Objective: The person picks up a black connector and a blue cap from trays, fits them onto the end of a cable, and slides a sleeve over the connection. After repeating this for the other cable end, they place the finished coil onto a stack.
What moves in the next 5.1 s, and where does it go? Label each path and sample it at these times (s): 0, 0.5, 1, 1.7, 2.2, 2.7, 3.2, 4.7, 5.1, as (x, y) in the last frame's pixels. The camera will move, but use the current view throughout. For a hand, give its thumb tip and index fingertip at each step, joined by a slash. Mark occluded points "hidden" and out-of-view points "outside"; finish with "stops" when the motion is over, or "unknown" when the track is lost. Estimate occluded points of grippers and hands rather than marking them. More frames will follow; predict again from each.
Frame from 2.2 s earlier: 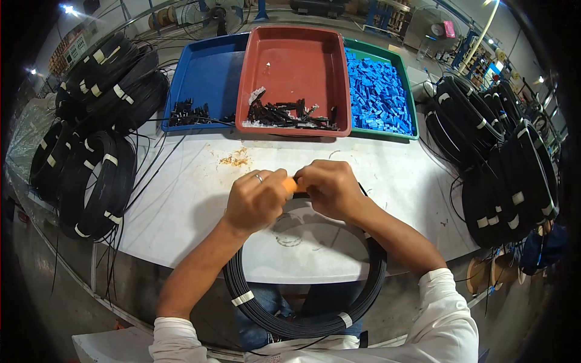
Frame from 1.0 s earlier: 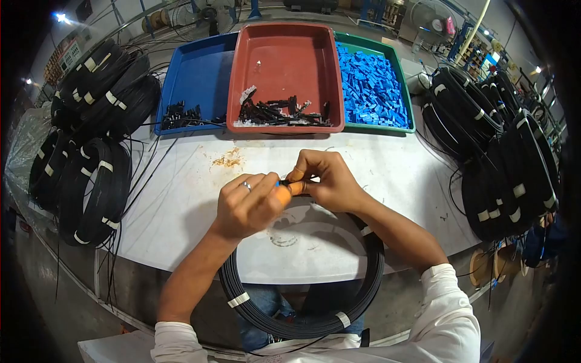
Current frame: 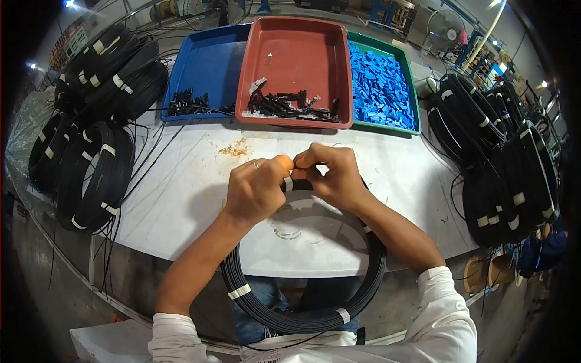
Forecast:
black taped cable coil: (303, 256) (304, 249) (311, 235) (306, 245) (363, 221) (369, 226) (340, 246) (298, 262) (313, 251)
blue connector cap: (282, 169) (279, 168) (273, 161) (289, 199) hidden hidden hidden hidden hidden
left hand: (291, 169)/(286, 169) (269, 163)/(264, 145) (173, 330)/(172, 322) (185, 341)/(170, 326) (265, 327)/(255, 294) (276, 327)/(243, 296) outside/(193, 322) (265, 270)/(225, 223) (257, 261)/(226, 199)
right hand: (300, 173)/(303, 167) (294, 173)/(297, 164) (300, 203)/(280, 175) (292, 330)/(247, 318) (479, 304)/(493, 226) (471, 306)/(477, 242) (343, 343)/(338, 336) (365, 219)/(381, 180) (411, 185)/(414, 145)

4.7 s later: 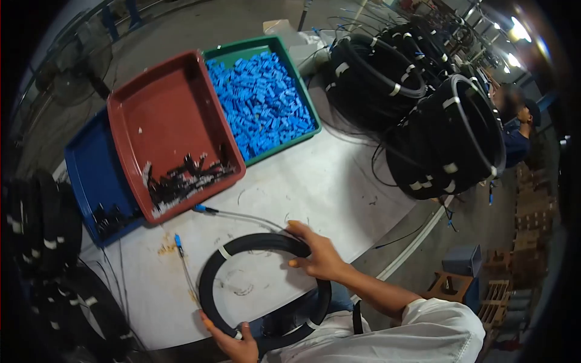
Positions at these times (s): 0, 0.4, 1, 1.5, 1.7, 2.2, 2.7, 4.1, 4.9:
black taped cable coil: (265, 292) (270, 295) (400, 33) (389, 65) (387, 66) (383, 68) stops
black taped cable coil: (91, 318) (91, 318) (91, 318) (91, 318) (91, 318) (91, 318) (91, 318) (96, 331) (246, 340)
left hand: (246, 324)/(202, 314) (237, 337)/(195, 318) (356, 4)/outside (355, 36)/(369, 29) (353, 38)/(367, 32) (361, 43)/(369, 31) (340, 47)/(335, 39) outside outside
right hand: (293, 257)/(293, 220) (314, 250)/(304, 220) (434, 52)/(436, 45) (421, 75)/(422, 57) (422, 76)/(419, 54) (416, 82)/(409, 53) (441, 53)/(429, 44) (85, 305)/(60, 276) (253, 303)/(218, 288)

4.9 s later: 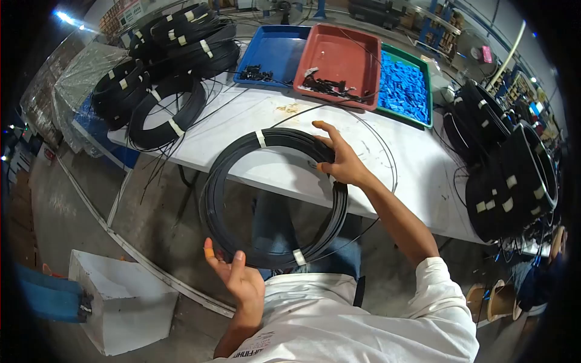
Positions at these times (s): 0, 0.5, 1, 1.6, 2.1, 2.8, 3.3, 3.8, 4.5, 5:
black taped cable coil: (275, 198) (311, 202) (328, 174) (330, 205) (328, 200) (332, 200) (331, 201) (331, 193) (327, 184) (315, 150)
left hand: (239, 255)/(208, 236) (251, 269)/(259, 240) (288, 247)/(300, 214) (213, 185)/(210, 174) (342, 109)/(349, 86) (362, 129)/(376, 119) (344, 86)/(342, 76) (321, 81)/(310, 67) (309, 93)/(279, 69) (247, 61)/(249, 58)
right hand: (321, 167)/(318, 123) (344, 171)/(329, 136) (357, 153)/(349, 121) (391, 125)/(396, 119) (405, 140)/(401, 135) (418, 100)/(418, 95) (402, 112)/(398, 103) (391, 123)/(387, 118) (301, 87)/(300, 81) (296, 102)/(293, 96)

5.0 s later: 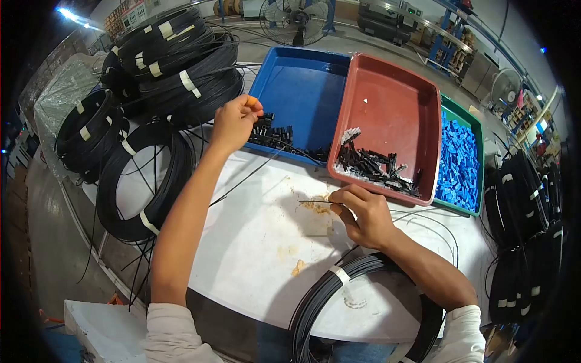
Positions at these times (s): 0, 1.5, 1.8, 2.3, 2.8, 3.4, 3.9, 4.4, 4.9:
small black sleeve: hidden hidden hidden hidden (280, 118) (304, 168) (315, 194) (312, 193) (316, 198)
left hand: (254, 114)/(258, 107) (281, 134)/(293, 124) (279, 137)/(290, 121) (260, 134)/(266, 129) (270, 135)/(274, 128) (302, 175)/(307, 159) (315, 198)/(321, 178) (308, 196)/(318, 192) (315, 204)/(321, 198)
right hand: (336, 209)/(333, 201) (343, 215)/(333, 204) (342, 216)/(333, 205) (342, 217)/(332, 204) (345, 215)/(336, 204) (355, 204)/(352, 190) (356, 206)/(348, 195) (358, 205)/(349, 196) (352, 209)/(347, 201)

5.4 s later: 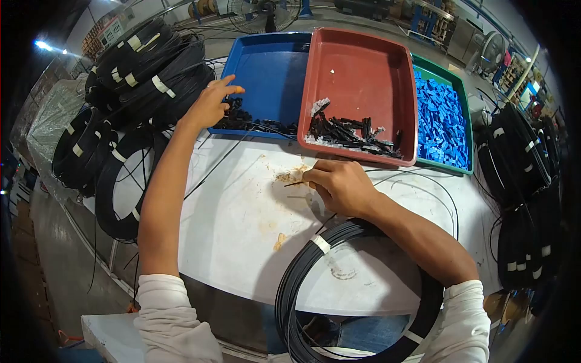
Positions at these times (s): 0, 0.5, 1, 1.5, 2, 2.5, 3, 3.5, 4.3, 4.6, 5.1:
black taped cable coil: (360, 297) (361, 297) (361, 296) (361, 296) (363, 297) (370, 308) (374, 306) (372, 300) stops
small black sleeve: hidden hidden (241, 100) (245, 103) (267, 108) (366, 156) (364, 176) (376, 190) (372, 193) hidden hidden
left hand: (228, 96)/(236, 93) (236, 109)/(256, 104) (237, 114)/(235, 109) (248, 106)/(247, 92) (269, 112)/(265, 95) (364, 162)/(356, 131) (363, 185)/(351, 146) (374, 194)/(363, 157) (365, 196)/(359, 172) (349, 189)/(347, 169) (352, 144)/(353, 136)
right hand: (316, 188)/(307, 180) (315, 191)/(306, 182) (320, 192)/(308, 185) (319, 193)/(311, 186) (324, 164)/(320, 159) (398, 167)/(394, 158) (389, 188)/(382, 176) (384, 191)/(386, 178) (377, 198)/(376, 187) (375, 204)/(373, 198) (371, 209)/(369, 204)

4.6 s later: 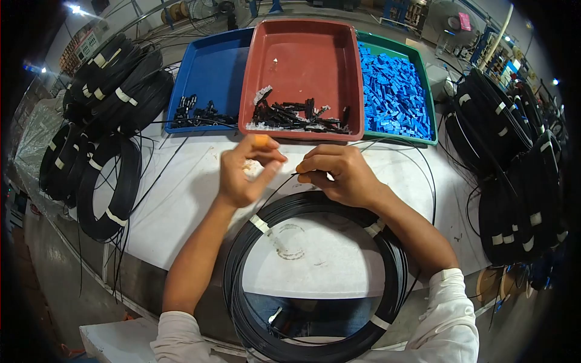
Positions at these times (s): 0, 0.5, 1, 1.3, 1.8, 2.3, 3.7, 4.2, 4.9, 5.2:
black connector body: hidden hidden hidden (296, 122) (278, 88) (253, 127) (267, 153) (274, 156) (286, 169) (292, 170)
left hand: (277, 165)/(273, 146) (292, 125)/(294, 118) (290, 123)/(291, 117) (290, 128)/(290, 121) (276, 99)/(276, 81) (252, 130)/(242, 125) (268, 160)/(259, 140) (272, 164)/(269, 150) (286, 175)/(290, 163) (288, 175)/(293, 162)

